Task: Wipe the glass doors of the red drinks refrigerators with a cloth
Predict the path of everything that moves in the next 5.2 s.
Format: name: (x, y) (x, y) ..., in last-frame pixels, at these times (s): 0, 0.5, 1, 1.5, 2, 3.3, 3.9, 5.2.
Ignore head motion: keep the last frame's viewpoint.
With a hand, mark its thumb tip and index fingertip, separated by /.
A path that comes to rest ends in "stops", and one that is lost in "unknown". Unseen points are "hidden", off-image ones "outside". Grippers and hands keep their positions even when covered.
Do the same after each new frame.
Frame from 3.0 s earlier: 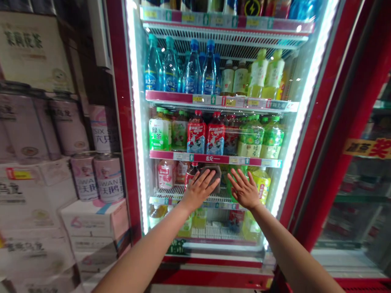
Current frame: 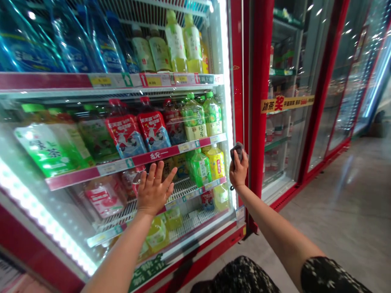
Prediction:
dark gray cleaning cloth: (238, 155) (237, 162) (236, 179) (227, 180) (218, 189) (197, 209) (186, 196) (165, 217)
left hand: (172, 184)/(176, 170) (173, 184)/(177, 171) (173, 184)/(177, 171) (173, 184)/(177, 171) (173, 186)/(177, 172) (164, 194)/(169, 178) (134, 214)/(131, 198) (140, 263)/(126, 248)
right hand: (233, 162)/(235, 150) (233, 168)/(234, 157) (232, 184)/(233, 173) (223, 188)/(217, 182) (216, 197)/(206, 193) (198, 218)/(182, 220) (180, 210)/(165, 206) (156, 235)/(138, 239)

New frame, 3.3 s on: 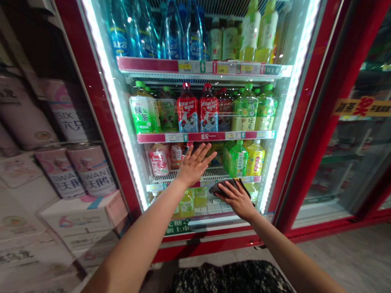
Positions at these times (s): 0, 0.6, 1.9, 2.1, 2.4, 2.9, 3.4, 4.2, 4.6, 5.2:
dark gray cleaning cloth: (229, 190) (223, 175) (202, 184) (187, 184) (190, 181) (177, 177) (161, 181) (141, 179) (151, 204) (170, 199)
left hand: (205, 166)/(216, 153) (180, 174)/(183, 159) (176, 211)/(170, 196) (173, 216)/(165, 201) (170, 223)/(164, 207) (165, 221)/(157, 205) (153, 223)/(139, 209) (144, 232)/(130, 218) (140, 241)/(130, 224) (149, 234)/(139, 218)
right hand: (227, 198)/(214, 193) (215, 185)/(204, 176) (193, 196)/(181, 192) (180, 196)/(170, 190) (181, 194)/(174, 192) (169, 191)/(159, 187) (155, 197)/(142, 193) (135, 196)/(123, 195) (146, 220)/(135, 219) (164, 213)/(153, 208)

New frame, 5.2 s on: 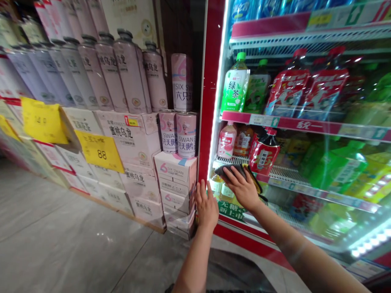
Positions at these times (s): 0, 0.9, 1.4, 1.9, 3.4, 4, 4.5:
dark gray cleaning cloth: (237, 176) (275, 190) (290, 200) (300, 208) (382, 227) outside (372, 234)
left hand: (211, 198)/(208, 181) (237, 195)/(236, 180) (255, 200)/(256, 186) (266, 201)/(269, 191) (301, 220)/(315, 207) (295, 219)/(314, 208) (292, 222)/(309, 211)
right hand: (229, 186)/(221, 178) (266, 198)/(257, 189) (282, 206)/(272, 196) (293, 216)/(281, 206) (359, 232)/(380, 223) (368, 238)/outside (342, 234)/(367, 230)

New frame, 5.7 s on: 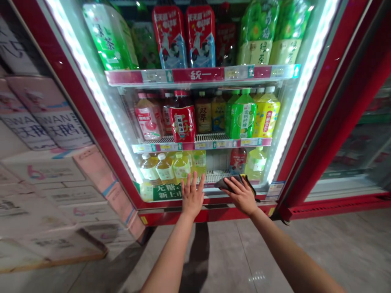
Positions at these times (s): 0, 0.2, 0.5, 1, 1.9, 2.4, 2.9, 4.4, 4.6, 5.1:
dark gray cleaning cloth: (235, 184) (237, 172) (225, 185) (214, 187) (180, 184) (166, 187) (153, 187) (156, 208) (157, 199) (160, 199)
left hand: (204, 192)/(204, 176) (199, 193)/(197, 177) (194, 196)/(192, 179) (186, 198)/(180, 181) (163, 206)/(153, 188) (154, 209)/(143, 193) (145, 213)/(132, 198) (135, 233)/(130, 215) (134, 233)/(130, 215) (137, 230)/(135, 213)
right hand: (230, 192)/(220, 188) (230, 181)/(221, 173) (220, 194)/(209, 191) (209, 196)/(197, 193) (175, 194)/(163, 192) (162, 198)/(147, 197) (145, 200)/(132, 200) (151, 220)/(141, 221) (150, 213)/(141, 210) (155, 212)/(145, 207)

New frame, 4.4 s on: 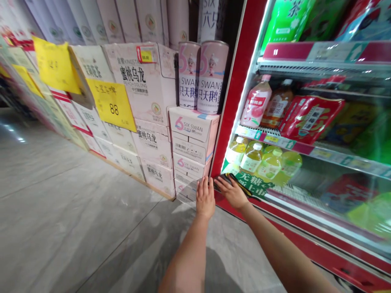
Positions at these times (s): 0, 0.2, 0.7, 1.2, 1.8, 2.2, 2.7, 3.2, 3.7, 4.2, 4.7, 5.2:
dark gray cleaning cloth: (229, 183) (236, 176) (240, 178) (267, 187) (298, 201) (330, 210) (364, 230) (370, 239) outside outside outside (368, 238)
left hand: (209, 193)/(211, 177) (208, 193)/(211, 177) (211, 192)/(214, 178) (225, 190)/(228, 175) (251, 192)/(260, 178) (271, 197)/(289, 187) (288, 208)/(314, 200) (284, 204)/(317, 198) (290, 203)/(324, 200) (288, 204)/(323, 199) (289, 205)/(322, 199) (287, 203)/(319, 199)
right hand: (223, 191)/(214, 186) (226, 185)/(219, 177) (232, 186)/(225, 178) (258, 194)/(249, 184) (285, 206)/(275, 196) (316, 219)/(304, 207) (342, 233)/(329, 220) (362, 246)/(343, 228) (388, 249)/outside outside (378, 235)/outside (356, 246)/(338, 228)

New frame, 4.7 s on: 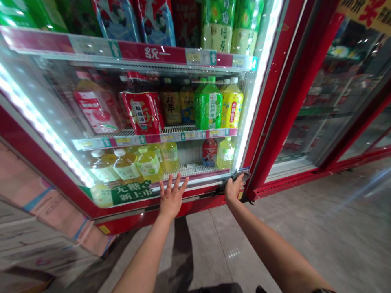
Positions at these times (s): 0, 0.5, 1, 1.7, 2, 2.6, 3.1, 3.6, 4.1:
dark gray cleaning cloth: (235, 183) (223, 183) (219, 186) (187, 177) (193, 176) (166, 175) (134, 182) (112, 190) (82, 188)
left hand: (179, 195)/(188, 179) (178, 194)/(188, 180) (175, 195)/(185, 181) (157, 203)/(160, 186) (146, 206)/(148, 188) (130, 213)/(128, 193) (112, 222)/(105, 201) (97, 231)/(83, 212) (81, 234)/(65, 215)
right hand: (227, 177)/(237, 166) (222, 192)/(211, 188) (213, 195)/(203, 192) (186, 188)/(174, 183) (191, 187)/(178, 184) (166, 188)/(150, 182) (131, 195)/(114, 191) (107, 207)/(89, 204) (70, 209)/(55, 208)

